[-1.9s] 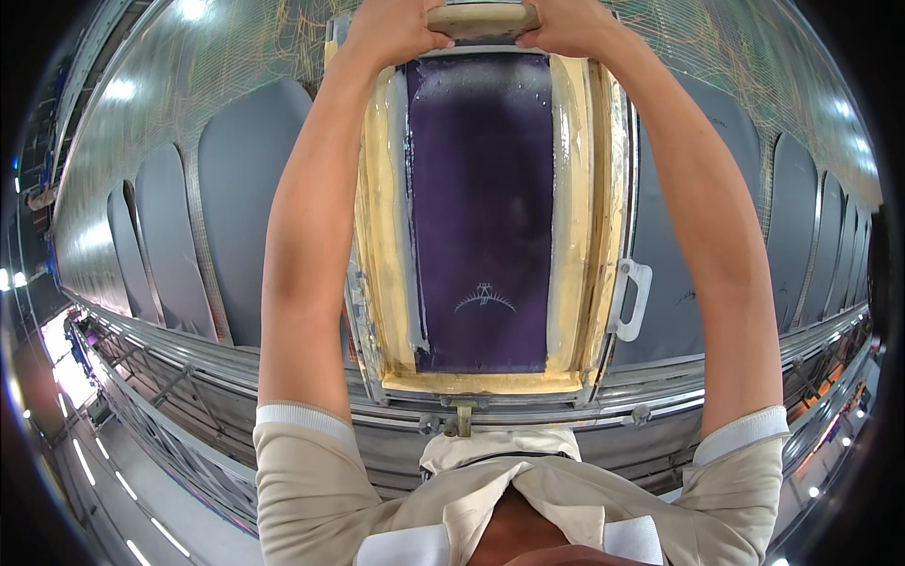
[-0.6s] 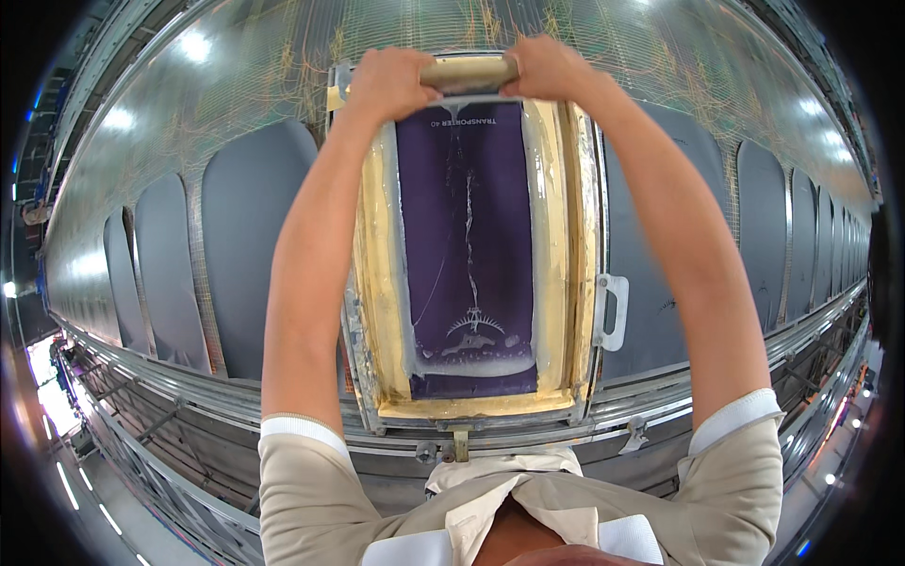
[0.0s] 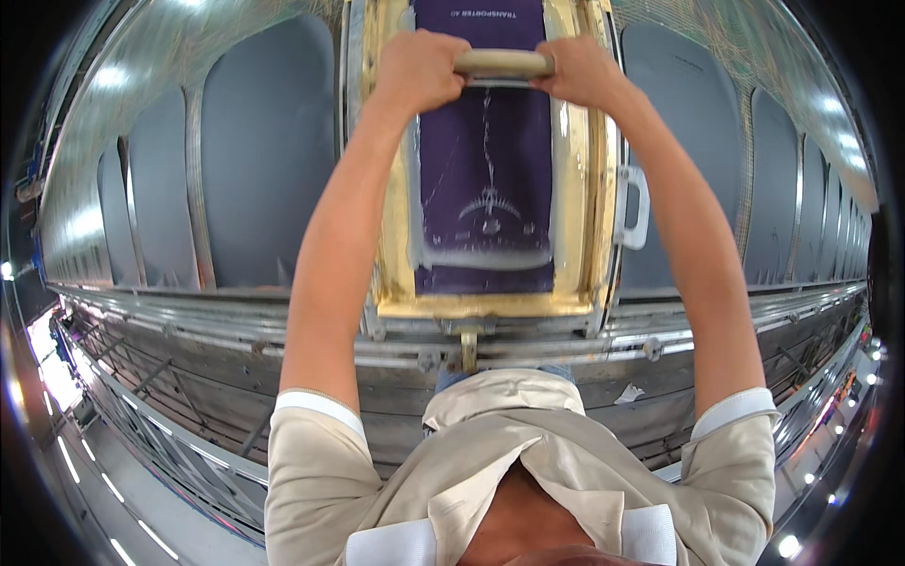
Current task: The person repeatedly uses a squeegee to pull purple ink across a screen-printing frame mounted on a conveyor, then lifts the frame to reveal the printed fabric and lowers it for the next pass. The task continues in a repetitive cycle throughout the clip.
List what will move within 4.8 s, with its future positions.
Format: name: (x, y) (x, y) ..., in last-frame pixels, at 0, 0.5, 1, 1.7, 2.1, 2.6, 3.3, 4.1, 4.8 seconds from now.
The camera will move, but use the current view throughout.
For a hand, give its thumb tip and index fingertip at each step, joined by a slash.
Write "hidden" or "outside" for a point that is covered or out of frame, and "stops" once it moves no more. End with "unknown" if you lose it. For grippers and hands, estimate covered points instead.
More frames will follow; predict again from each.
wooden-handled squeegee: (502, 65) (505, 260) (484, 276) (298, 306) (270, 118) (284, 9) (290, 259) (288, 8) (293, 265)
screen-printing frame with purple mesh: (485, 139) (485, 139) (469, 144) (290, 154) stops
left hand: (460, 79)/(459, 67) (460, 266)/(468, 251) (431, 283)/(439, 262) (270, 305)/(271, 291) (239, 137)/(246, 119) (261, 35)/(257, 22) (263, 258)/(263, 254) (264, 30)/(261, 17) (273, 272)/(272, 264)
right hand: (535, 83)/(542, 69) (587, 196)/(601, 172) (643, 135)/(642, 147) (411, 130)/(424, 140) (350, 94)/(369, 84) (307, 18)/(318, 0) (319, 259)/(318, 246) (316, 13)/outside (309, 272)/(321, 246)

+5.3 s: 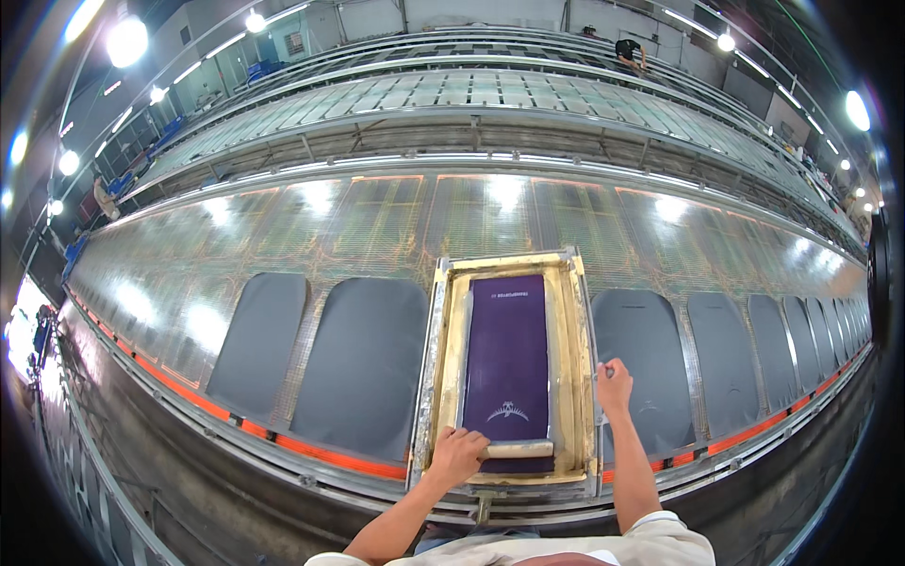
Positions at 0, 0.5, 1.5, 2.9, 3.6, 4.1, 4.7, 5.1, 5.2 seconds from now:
wooden-handled squeegee: (509, 450) (359, 430) (393, 276) (384, 316) (390, 295) (357, 423) (334, 418) (250, 400) (245, 408)
screen-printing frame with purple mesh: (508, 365) (373, 350) (373, 362) (373, 362) (373, 362) (373, 362) (355, 352) (279, 342) (276, 344)
left hand: (480, 454)/(483, 446) (336, 435)/(341, 424) (377, 284)/(377, 274) (363, 322)/(360, 314) (372, 302)/(370, 291) (341, 425)/(342, 416) (309, 417)/(313, 407) (233, 401)/(235, 390) (228, 406)/(230, 398)
right hand: (597, 365)/(602, 373) (460, 362)/(466, 365) (401, 282)/(413, 266) (397, 329)/(406, 319) (407, 308)/(415, 297) (378, 413)/(392, 400) (432, 352)/(442, 361) (330, 344)/(338, 352) (328, 344)/(335, 352)

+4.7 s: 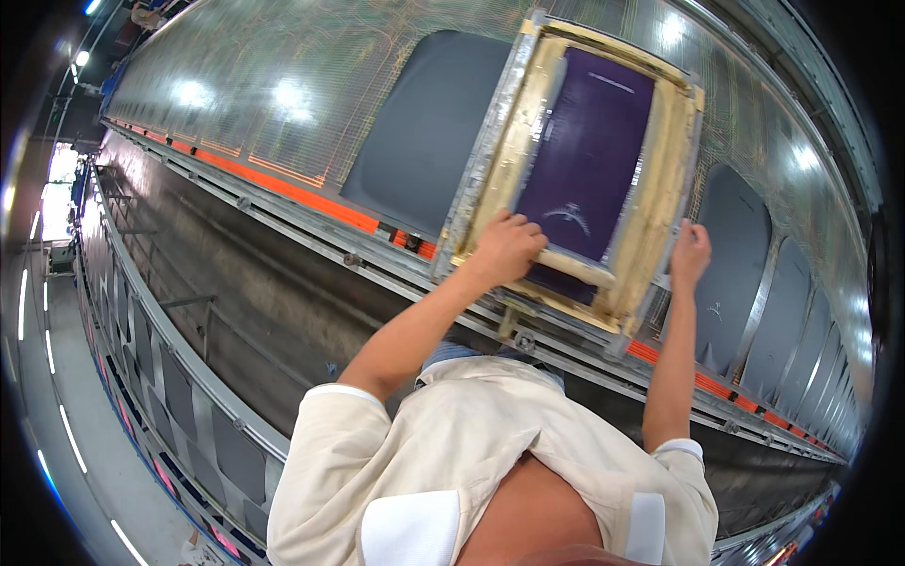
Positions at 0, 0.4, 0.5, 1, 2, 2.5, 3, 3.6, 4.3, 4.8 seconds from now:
wooden-handled squeegee: (564, 265) (416, 216) (405, 228) (444, 139) (466, 100) (435, 172) (506, 28) (463, 116) (424, 201) (399, 238)
screen-printing frame with purple mesh: (580, 173) (456, 130) (451, 132) (459, 140) (459, 140) (459, 140) (459, 140) (459, 140) (463, 135) (454, 136)
left hand: (523, 254)/(534, 243) (380, 215)/(391, 201) (371, 223)/(380, 212) (412, 128)/(421, 123) (442, 105)/(444, 93) (409, 169)/(410, 158) (480, 31)/(481, 21) (436, 117)/(433, 110) (400, 201)/(404, 186) (373, 230)/(386, 218)
right hand: (683, 219)/(683, 230) (560, 157)/(563, 168) (557, 156)/(560, 168) (544, 145)/(556, 148) (482, 114)/(492, 108) (453, 185)/(467, 180) (519, 43)/(529, 37) (476, 132)/(487, 124) (558, 157)/(572, 161) (554, 158)/(560, 165)

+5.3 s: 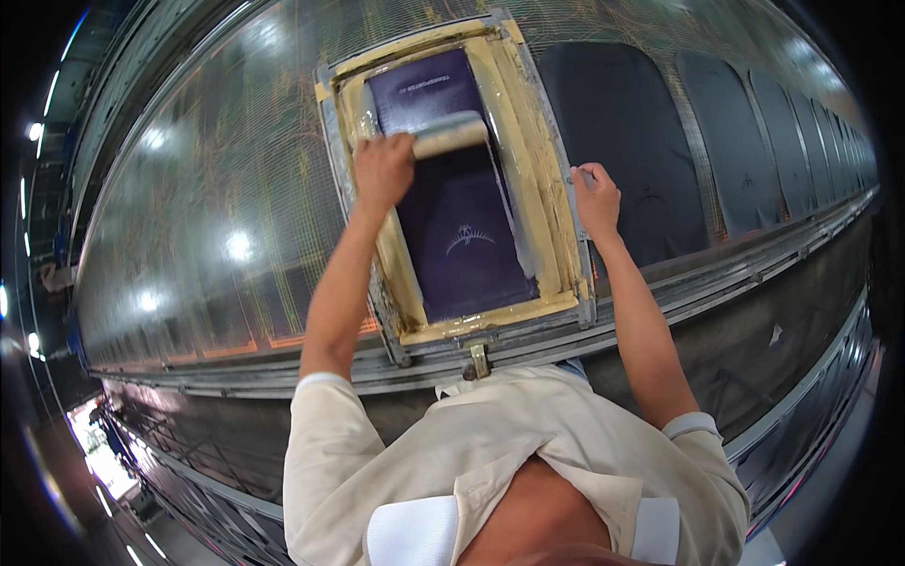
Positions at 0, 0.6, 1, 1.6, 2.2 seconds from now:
wooden-handled squeegee: (436, 139) (441, 172) (508, 261) (453, 218) (388, 124)
left hand: (404, 154)/(412, 137) (411, 177)/(422, 166) (483, 249)/(510, 244) (417, 230)/(425, 219) (388, 152)/(373, 147)

